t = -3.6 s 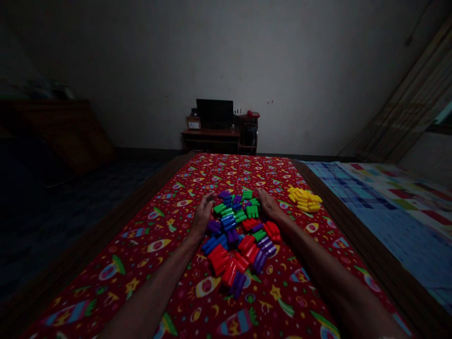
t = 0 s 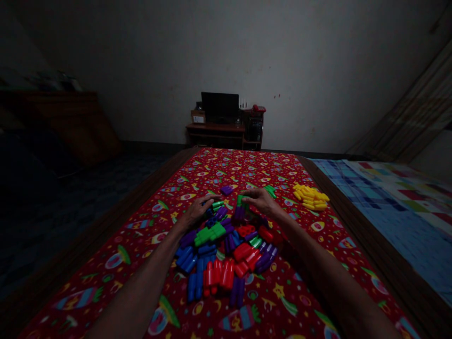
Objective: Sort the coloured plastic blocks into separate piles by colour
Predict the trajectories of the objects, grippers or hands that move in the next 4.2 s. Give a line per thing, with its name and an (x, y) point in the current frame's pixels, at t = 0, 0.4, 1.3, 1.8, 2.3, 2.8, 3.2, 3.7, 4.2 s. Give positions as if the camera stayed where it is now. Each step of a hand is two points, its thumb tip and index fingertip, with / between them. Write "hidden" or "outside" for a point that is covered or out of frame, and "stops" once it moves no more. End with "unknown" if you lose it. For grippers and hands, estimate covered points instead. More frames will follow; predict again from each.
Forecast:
green plastic block: hidden (236, 197) (264, 199) (278, 200) (278, 200) (278, 200) (278, 200) hidden hidden
green plastic block: (218, 204) (220, 205) (225, 207) (229, 211) (280, 189) hidden hidden hidden hidden
green plastic block: hidden hidden hidden hidden (228, 217) (228, 217) (233, 217) (263, 190) hidden
green plastic block: hidden hidden hidden hidden hidden (203, 215) (204, 203) (212, 199) (224, 201)
left hand: (217, 201)/(223, 201) (230, 211)/(232, 207) (220, 199)/(220, 206) (223, 204)/(226, 208) (218, 202)/(218, 198) (204, 217)/(202, 216) (206, 208)/(201, 212) (211, 200)/(212, 200) (224, 201)/(221, 200)

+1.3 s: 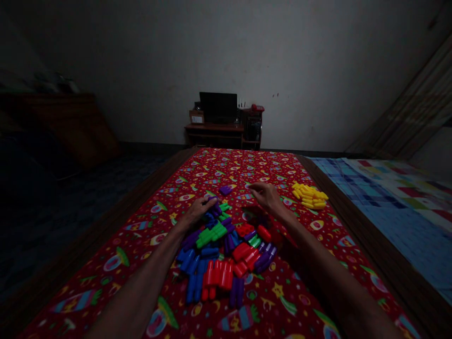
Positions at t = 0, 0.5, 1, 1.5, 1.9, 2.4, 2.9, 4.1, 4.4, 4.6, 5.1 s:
green plastic block: (263, 199) (277, 200) (277, 200) (277, 200) (277, 200) hidden hidden hidden hidden hidden hidden
green plastic block: (224, 207) (228, 212) (279, 189) hidden hidden hidden hidden hidden hidden hidden hidden
green plastic block: hidden hidden (226, 217) (226, 217) (231, 217) (261, 190) hidden hidden hidden hidden hidden
green plastic block: hidden hidden hidden (202, 215) (203, 204) (211, 200) (223, 201) (252, 195) (260, 193) stops
green plastic block: (218, 231) (218, 231) (218, 231) (218, 231) (218, 231) (218, 231) (218, 231) (218, 231) (217, 222) (216, 216) (249, 188)
green plastic block: (204, 237) (204, 237) (204, 237) (204, 237) (204, 237) (204, 237) (204, 237) (204, 237) (204, 237) (209, 225) (217, 202)
left hand: (219, 199)/(219, 206) (222, 204)/(225, 208) (217, 203)/(217, 198) (203, 217)/(201, 216) (205, 209)/(200, 212) (210, 200)/(210, 200) (223, 201)/(220, 200) (213, 227)/(217, 224) (212, 215)/(210, 215) (218, 210)/(216, 213) (221, 206)/(219, 208)
right hand: (252, 193)/(246, 191) (236, 216)/(231, 216) (280, 185)/(279, 187) (268, 186)/(268, 192) (231, 224)/(226, 220) (264, 188)/(261, 186) (244, 192)/(240, 193) (249, 194)/(248, 200) (208, 251)/(204, 240) (222, 224)/(218, 221) (245, 191)/(249, 196)

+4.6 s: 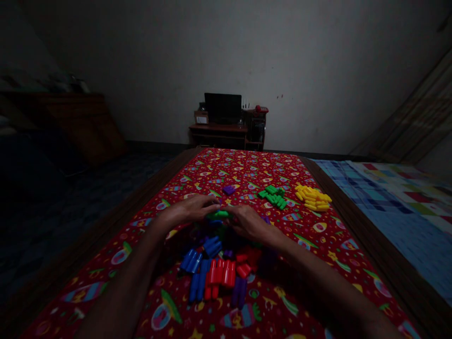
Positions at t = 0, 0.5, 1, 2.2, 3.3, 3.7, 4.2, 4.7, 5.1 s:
green plastic block: (222, 215) (253, 188) (278, 187) hidden hidden hidden hidden hidden hidden
green plastic block: (211, 225) (222, 201) (227, 203) (284, 195) hidden hidden hidden hidden hidden
green plastic block: hidden (220, 232) (220, 232) (220, 232) (227, 210) (261, 190) (270, 190) hidden hidden
left hand: (221, 209)/(219, 212) (224, 206)/(223, 207) (230, 207)/(229, 207) (216, 208)/(218, 204) (227, 212)/(225, 209) (222, 199)/(224, 196) (217, 201)/(219, 198) (208, 198)/(213, 197) (207, 199)/(214, 198)
right hand: (226, 223)/(221, 220) (249, 191)/(252, 197) (275, 188)/(276, 185) (283, 187)/(288, 190) (235, 212)/(236, 216) (262, 189)/(264, 196) (275, 185)/(274, 186) (263, 244)/(258, 243) (260, 245)/(248, 237)

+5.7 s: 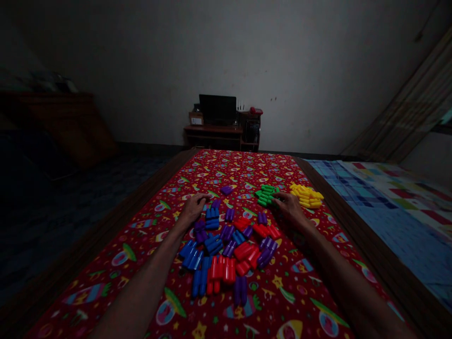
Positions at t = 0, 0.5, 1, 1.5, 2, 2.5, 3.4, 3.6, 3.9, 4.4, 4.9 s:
purple plastic block: (241, 290) (241, 290) (241, 290) (241, 247) (239, 249) hidden hidden hidden hidden hidden hidden
purple plastic block: hidden hidden hidden hidden hidden (263, 236) (336, 233) stops
purple plastic block: hidden hidden hidden hidden hidden hidden (281, 230) (292, 223) (327, 223) (330, 225) (333, 227)
purple plastic block: hidden hidden hidden hidden hidden hidden hidden hidden hidden (241, 226) (262, 229)
heap of mixed plastic blocks: (226, 250) (226, 250) (229, 245) (220, 230) (223, 231) (223, 240) (230, 258) stops
left hand: (205, 199)/(211, 199) (206, 199)/(211, 199) (231, 273)/(239, 234) (233, 231)/(241, 214) (231, 199)/(233, 196) (239, 213)/(245, 207) (271, 229)/(274, 226) (264, 225)/(268, 222) (237, 209)/(239, 206) (243, 223)/(240, 214) (258, 232)/(263, 215)
right hand: (274, 198)/(271, 196) (267, 214)/(263, 211) (255, 257)/(251, 222) (256, 222)/(250, 213) (244, 231)/(244, 230) (265, 231)/(260, 237) (295, 223)/(288, 224) (290, 224)/(283, 223) (323, 219)/(319, 217) (304, 219)/(298, 219) (275, 243)/(267, 226)

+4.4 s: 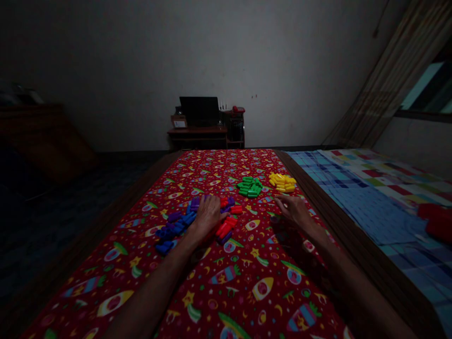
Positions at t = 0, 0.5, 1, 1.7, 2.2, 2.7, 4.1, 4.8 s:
purple plastic block: (225, 216) (241, 214) (294, 193) hidden hidden hidden hidden hidden
purple plastic block: hidden (206, 201) (205, 197) (216, 190) (266, 203) (291, 203) (289, 208) (289, 208)
purple plastic block: hidden hidden hidden hidden hidden (204, 207) (298, 199) (302, 200)
left hand: (227, 212)/(223, 206) (237, 217)/(242, 202) (208, 198)/(209, 192) (212, 194)/(214, 190) (222, 206)/(225, 200) (201, 211)/(202, 209) (204, 198)/(205, 193) (244, 202)/(242, 200)
right hand: (276, 201)/(272, 203) (251, 223)/(244, 210) (294, 195)/(292, 194) (280, 197)/(275, 196) (270, 206)/(270, 208) (293, 203)/(301, 204) (302, 191)/(302, 193) (244, 225)/(245, 231)

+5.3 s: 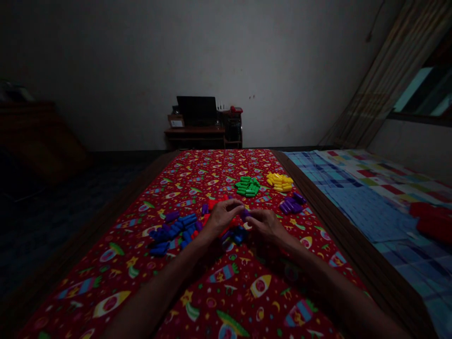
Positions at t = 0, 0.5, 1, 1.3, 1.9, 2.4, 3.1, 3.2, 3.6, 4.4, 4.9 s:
purple plastic block: (244, 214) (301, 208) hidden hidden hidden hidden hidden hidden hidden hidden hidden
purple plastic block: (206, 209) (205, 204) (222, 194) (252, 214) (298, 200) hidden hidden hidden hidden hidden hidden
purple plastic block: (231, 198) (231, 198) (231, 198) (231, 198) (231, 198) (239, 196) (302, 201) hidden hidden hidden hidden
purple plastic block: (172, 216) (172, 216) (172, 216) (172, 216) (172, 216) (172, 216) (172, 216) (172, 216) (172, 216) (193, 206) (195, 211)
heap of mixed plastic blocks: (192, 230) (192, 230) (192, 230) (192, 230) (192, 230) (192, 230) (192, 230) (192, 230) (201, 228) (207, 226) (212, 227)
left hand: (243, 205)/(244, 207) (208, 209)/(210, 203) (221, 200)/(221, 196) (251, 219)/(254, 216) (227, 202)/(231, 199) (242, 202)/(242, 191) (215, 205)/(218, 205) (201, 204)/(204, 202) (159, 221)/(163, 214) (196, 206)/(198, 199) (197, 218)/(197, 204)
right hand: (247, 216)/(246, 222) (301, 207)/(307, 214) (287, 195)/(289, 201) (254, 213)/(249, 214) (297, 197)/(301, 200) (287, 192)/(283, 194) (308, 198)/(311, 201) (305, 199)/(310, 203) (289, 195)/(291, 201) (225, 242)/(218, 228) (271, 195)/(271, 197)

